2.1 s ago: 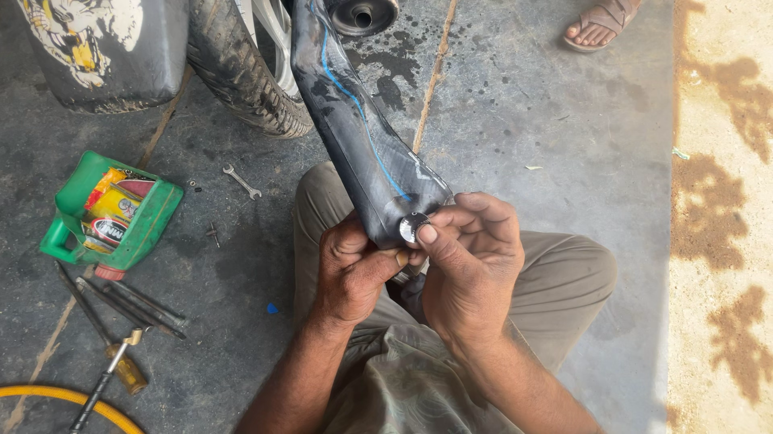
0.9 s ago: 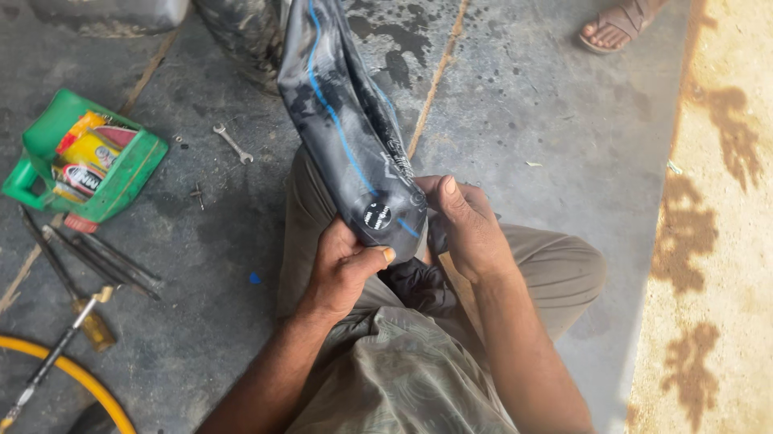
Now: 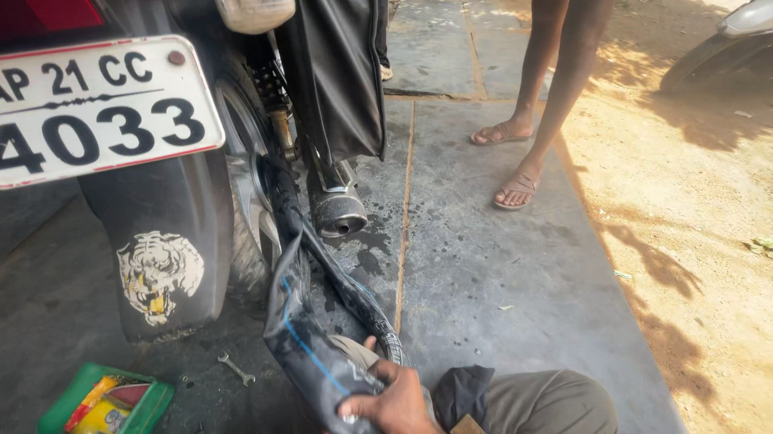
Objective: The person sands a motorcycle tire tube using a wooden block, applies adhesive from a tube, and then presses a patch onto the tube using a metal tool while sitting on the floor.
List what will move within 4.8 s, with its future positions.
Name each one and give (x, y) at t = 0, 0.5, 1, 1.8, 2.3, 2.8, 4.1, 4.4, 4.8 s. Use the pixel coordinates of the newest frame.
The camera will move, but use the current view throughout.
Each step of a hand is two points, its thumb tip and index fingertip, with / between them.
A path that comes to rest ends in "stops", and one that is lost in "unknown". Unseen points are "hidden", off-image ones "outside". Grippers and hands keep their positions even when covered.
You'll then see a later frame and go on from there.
black inner tube with blue stripe: (316, 356) (303, 396) (312, 393) (312, 393) (286, 338) (297, 345) (321, 382) stops
round tire patch: (353, 429) (350, 422) (348, 416) (348, 416) (348, 416) (349, 398) (349, 411) (349, 411) (355, 413)
metal tire lever: outside outside outside outside (350, 373) (351, 359) (445, 372) (451, 367) (396, 362)
wooden block: (466, 426) (466, 426) (466, 426) outside outside outside outside outside outside
right hand: (338, 411)/(352, 370) outside/(353, 413) (444, 353)/(460, 351) outside outside outside (461, 385)/(440, 400) (432, 404)/(430, 375) (379, 404)/(383, 393)

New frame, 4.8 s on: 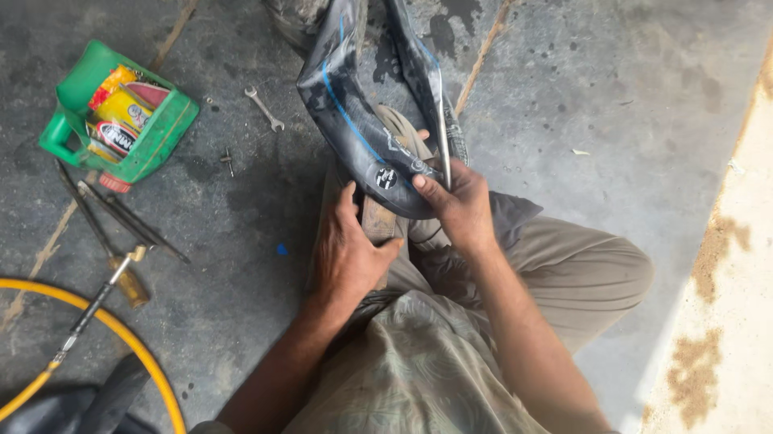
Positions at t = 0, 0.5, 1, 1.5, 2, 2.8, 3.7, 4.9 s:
metal tire lever: (443, 145) (442, 144) (545, 140) (450, 189) (449, 189) (498, 284) (528, 271) (449, 208)
wooden block: (380, 219) (407, 143) stops
left hand: (403, 240)/(342, 177) (383, 221)/(354, 168) (401, 203)/(367, 159) (404, 202)/(373, 151) (403, 202)/(369, 149) (401, 210)/(366, 157) (402, 213)/(366, 160) (402, 216)/(369, 164)
right hand: (414, 179)/(420, 171) (413, 177)/(425, 180) (498, 172)/(488, 163) (421, 198)/(425, 186) (404, 182)/(407, 172) (453, 228)/(430, 201) (470, 214)/(450, 194) (471, 223)/(462, 203)

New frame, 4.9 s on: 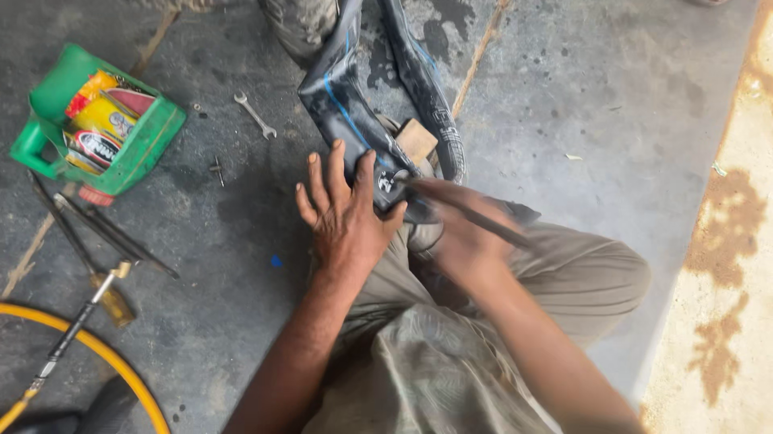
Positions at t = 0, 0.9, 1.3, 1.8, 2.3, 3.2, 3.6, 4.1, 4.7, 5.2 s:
black inner tube with blue stripe: (350, 127) (353, 119) (351, 118) (350, 116) (342, 124) (349, 120) (339, 116) stops
metal tire lever: (465, 211) (439, 191) (525, 231) (435, 219) (476, 197) (499, 194) (454, 191) (448, 200) (529, 221) (482, 214)
left hand: (401, 216)/(369, 163) (404, 211)/(370, 155) (403, 213)/(368, 155) (404, 210)/(367, 152) (405, 205)/(370, 147) (404, 201)/(366, 143) (405, 211)/(377, 150) (402, 205)/(387, 143) (399, 206)/(379, 141) (398, 208)/(375, 145)
right hand: (490, 227)/(478, 206) (438, 189)/(433, 174) (462, 182)/(453, 169) (429, 206)/(420, 191) (421, 195)/(412, 183) (425, 184)/(422, 173) (419, 190)/(411, 181) (423, 196)/(414, 179) (472, 177)/(459, 163) (465, 203)/(468, 192)

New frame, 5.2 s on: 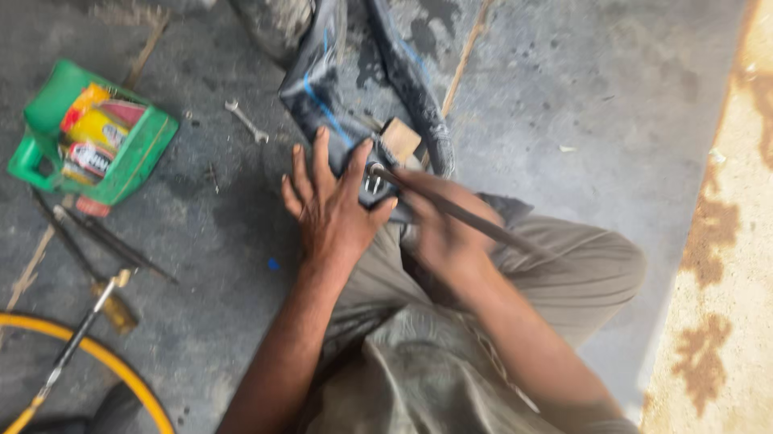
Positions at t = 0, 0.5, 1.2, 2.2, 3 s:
metal tire lever: (459, 213) (425, 233) (434, 221) (462, 203) (435, 200)
right hand: (442, 203)/(444, 193) (407, 216)/(395, 200) (404, 208)/(402, 199) (423, 171)/(416, 159) (393, 201)/(393, 186)

